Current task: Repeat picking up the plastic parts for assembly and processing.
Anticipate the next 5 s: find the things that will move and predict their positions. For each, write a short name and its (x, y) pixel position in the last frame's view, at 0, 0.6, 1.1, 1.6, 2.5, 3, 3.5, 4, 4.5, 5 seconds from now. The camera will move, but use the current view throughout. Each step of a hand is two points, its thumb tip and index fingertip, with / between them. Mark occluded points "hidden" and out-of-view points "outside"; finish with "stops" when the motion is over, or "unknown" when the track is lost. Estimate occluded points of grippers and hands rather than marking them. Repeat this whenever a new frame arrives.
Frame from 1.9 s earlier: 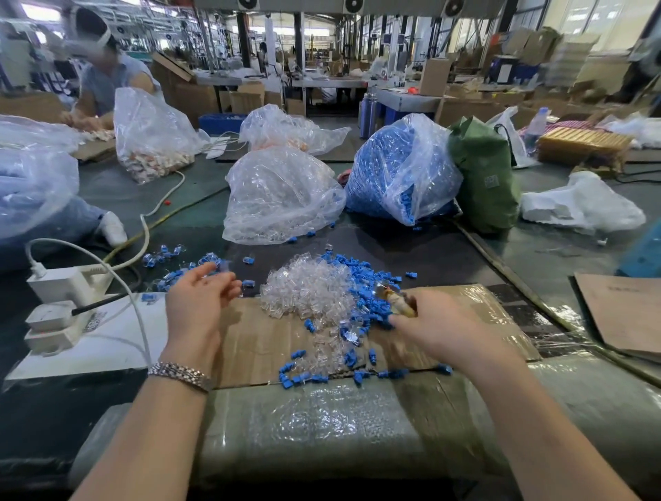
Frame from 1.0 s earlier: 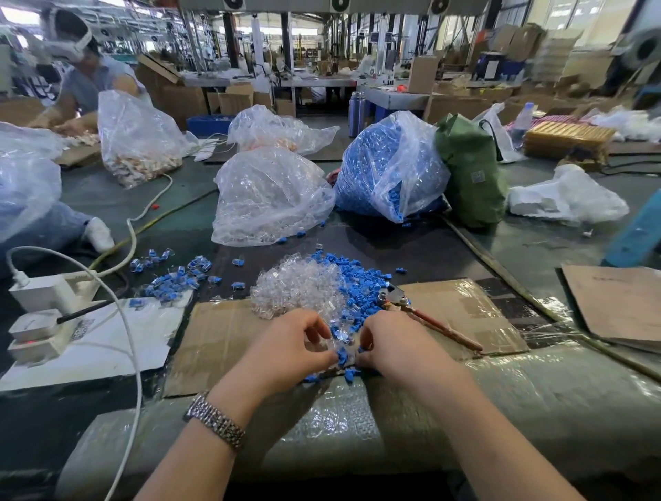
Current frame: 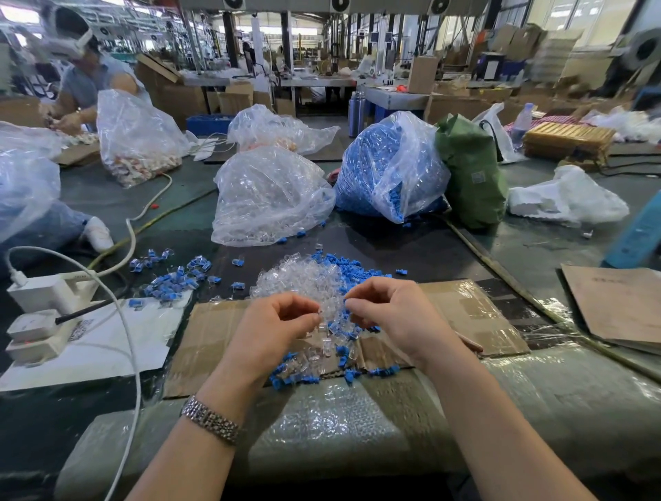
red-handled cutting pliers: (463, 340) (463, 340) (463, 340) (463, 340) (340, 326) (335, 333) (403, 301) (396, 303) (439, 329) (439, 329)
small blue plastic part: hidden (328, 308) (322, 302) (319, 301) (303, 282) (303, 294) hidden hidden hidden hidden
small clear plastic part: (319, 313) (321, 310) (315, 302) (312, 304) (301, 287) (304, 298) hidden hidden hidden hidden
small clear plastic part: hidden hidden hidden hidden hidden hidden hidden hidden (325, 332) (317, 318)
left hand: (320, 320)/(321, 311) (322, 309)/(325, 304) (317, 317)/(321, 306) (314, 312)/(318, 299) (300, 296)/(302, 283) (299, 307)/(305, 294) (220, 286)/(205, 267) (330, 341)/(320, 334) (337, 335)/(330, 331) (317, 324)/(312, 318)
right hand: (345, 306)/(346, 303) (331, 304)/(330, 307) (327, 299)/(325, 303) (348, 291)/(351, 281) (328, 326)/(335, 341) (314, 324)/(333, 350) (396, 310)/(415, 319) (378, 314)/(402, 296) (376, 324)/(367, 322) (378, 317)/(366, 311)

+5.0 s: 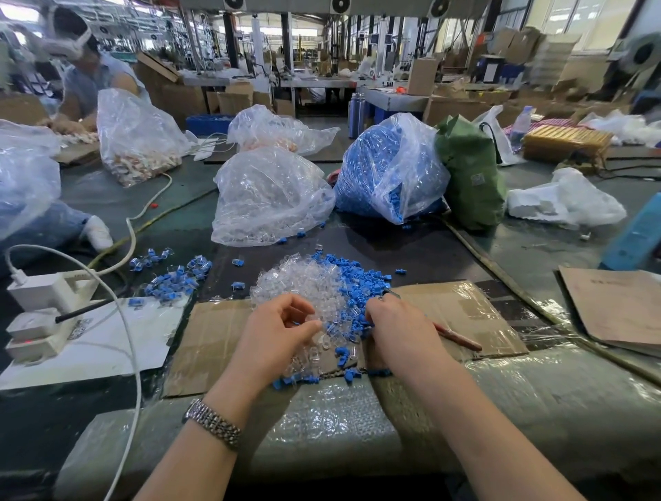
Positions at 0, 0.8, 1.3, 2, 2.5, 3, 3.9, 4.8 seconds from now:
red-handled cutting pliers: (444, 332) (444, 332) (444, 332) (395, 299) (394, 291) (340, 328) (395, 302) (441, 330)
small blue plastic part: hidden (317, 299) (315, 305) (319, 302) (308, 288) (304, 290) hidden hidden
small clear plastic part: (317, 318) (308, 300) (313, 307) (316, 306) (303, 290) (305, 293) hidden hidden
left hand: (317, 324)/(312, 318) (304, 303)/(312, 298) (309, 312)/(322, 306) (311, 314)/(321, 304) (303, 302)/(311, 293) (300, 302)/(306, 286) (249, 301)/(253, 291) (310, 328)/(307, 325)
right hand: (378, 318)/(366, 312) (325, 297)/(319, 290) (323, 300)/(319, 297) (378, 297)/(393, 284) (385, 305)/(393, 317) (320, 330)/(330, 347) (391, 311)/(412, 304) (373, 322)/(372, 321)

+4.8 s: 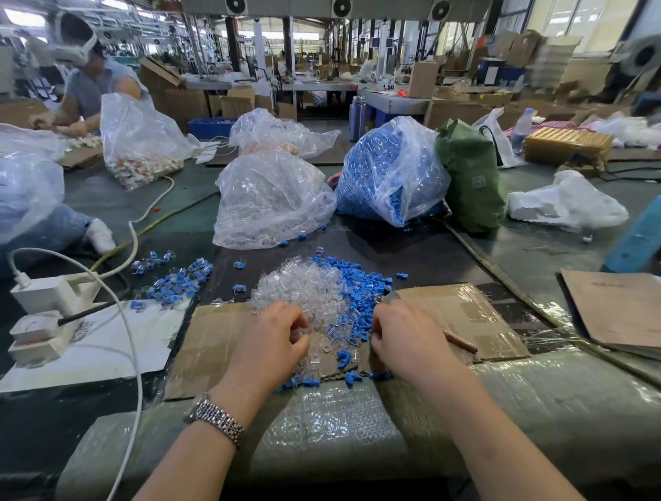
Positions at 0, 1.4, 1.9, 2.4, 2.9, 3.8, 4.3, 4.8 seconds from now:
red-handled cutting pliers: (454, 340) (454, 340) (454, 340) (399, 319) (350, 330) (331, 334) (403, 308) (404, 306)
small blue plastic part: hidden (316, 302) (312, 314) (314, 308) (297, 285) (302, 296) hidden hidden
small clear plastic part: hidden (307, 309) (308, 312) (315, 313) (291, 289) (302, 301) hidden hidden
left hand: (311, 331)/(309, 328) (298, 317)/(308, 307) (309, 326)/(317, 313) (307, 321)/(313, 307) (295, 301)/(299, 285) (298, 306)/(303, 292) (278, 312)/(281, 309) (325, 337)/(321, 331)
right hand: (374, 326)/(373, 324) (323, 299)/(322, 301) (316, 304)/(317, 310) (395, 331)/(414, 323) (336, 330)/(343, 344) (302, 321)/(320, 352) (397, 310)/(421, 316) (394, 317)/(423, 306)

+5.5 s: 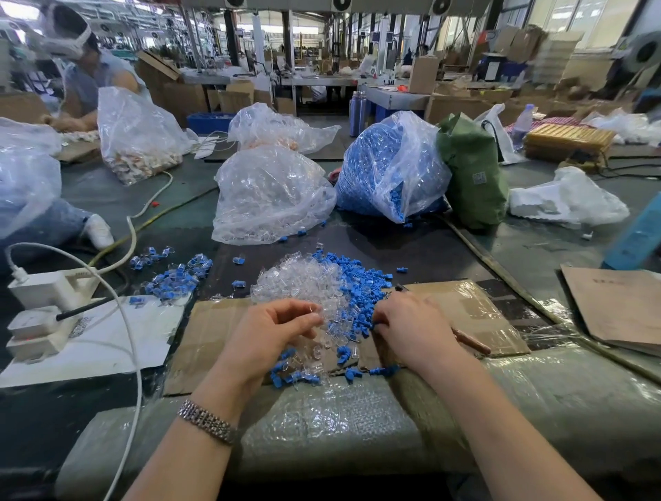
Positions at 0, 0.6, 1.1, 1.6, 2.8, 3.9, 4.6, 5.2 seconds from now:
red-handled cutting pliers: (463, 338) (463, 338) (395, 301) (398, 294) (348, 330) (398, 299) (431, 319) hidden
small blue plastic part: hidden (323, 305) (320, 307) (312, 295) (310, 298) hidden hidden hidden
small clear plastic part: (319, 313) (318, 311) (317, 311) (309, 300) (312, 302) hidden hidden hidden
left hand: (316, 322)/(321, 315) (320, 319)/(323, 307) (315, 322)/(320, 309) (310, 309)/(313, 298) (309, 310)/(309, 302) (328, 337)/(320, 341) (311, 318)/(317, 310) (324, 326)/(322, 312)
right hand: (375, 316)/(373, 317) (330, 300)/(328, 302) (378, 308)/(398, 293) (386, 304)/(397, 321) (324, 328)/(348, 355) (393, 322)/(394, 320) (371, 364)/(372, 357) (336, 303)/(325, 303)

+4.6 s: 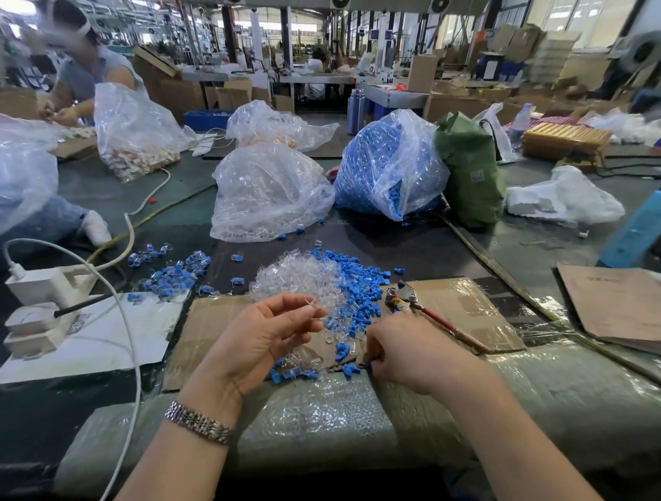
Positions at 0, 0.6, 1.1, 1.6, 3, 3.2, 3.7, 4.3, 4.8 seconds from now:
red-handled cutting pliers: (429, 315) hidden hidden (411, 312) (357, 307) (409, 295) (411, 298) (444, 313) (444, 313)
small blue plastic part: hidden (327, 306) (325, 309) (320, 297) (281, 294) hidden hidden hidden hidden
small clear plastic part: (313, 303) (318, 306) (321, 312) (316, 301) (283, 298) hidden hidden hidden hidden
left hand: (310, 315)/(316, 306) (323, 322)/(321, 309) (319, 323)/(326, 309) (317, 311)/(321, 295) (284, 302)/(280, 293) (204, 294)/(197, 276) (323, 329)/(321, 327) (333, 331)/(328, 332) (323, 317)/(320, 308)
right hand: (369, 360)/(370, 353) (335, 299)/(324, 299) (338, 302)/(334, 288) (411, 329)/(433, 330) (341, 322)/(362, 339) (396, 304)/(423, 315) (398, 311)/(435, 300) (372, 321)/(360, 320) (368, 291)/(350, 287)

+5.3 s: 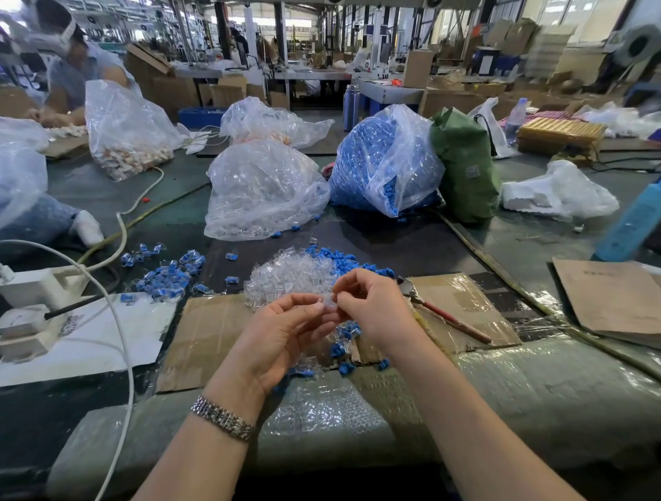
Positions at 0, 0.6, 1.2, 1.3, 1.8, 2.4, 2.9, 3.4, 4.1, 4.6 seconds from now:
red-handled cutting pliers: (432, 310) (432, 310) (432, 310) (432, 310) (432, 310) (432, 310) (432, 310) (432, 310) (372, 306) (332, 325)
small blue plastic part: hidden hidden hidden hidden hidden hidden (318, 299) (320, 299) (302, 279) (299, 290)
small clear plastic part: (327, 302) (309, 294) (309, 296) (306, 295) (305, 296) (311, 299) (312, 298) (311, 300) (299, 283) (298, 294)
left hand: (323, 312)/(323, 300) (307, 304)/(310, 294) (305, 303)/(312, 294) (300, 303)/(307, 294) (300, 303)/(307, 293) (306, 308)/(317, 299) (311, 304)/(325, 300) (312, 311)/(320, 301) (297, 293)/(302, 281) (296, 299)/(301, 287)
right hand: (340, 297)/(334, 294) (356, 309)/(359, 305) (367, 298)/(359, 298) (368, 316)/(358, 313) (346, 329)/(345, 321) (336, 297)/(339, 291) (323, 295)/(318, 291) (341, 287)/(341, 268) (358, 312)/(364, 326) (316, 326)/(327, 342)

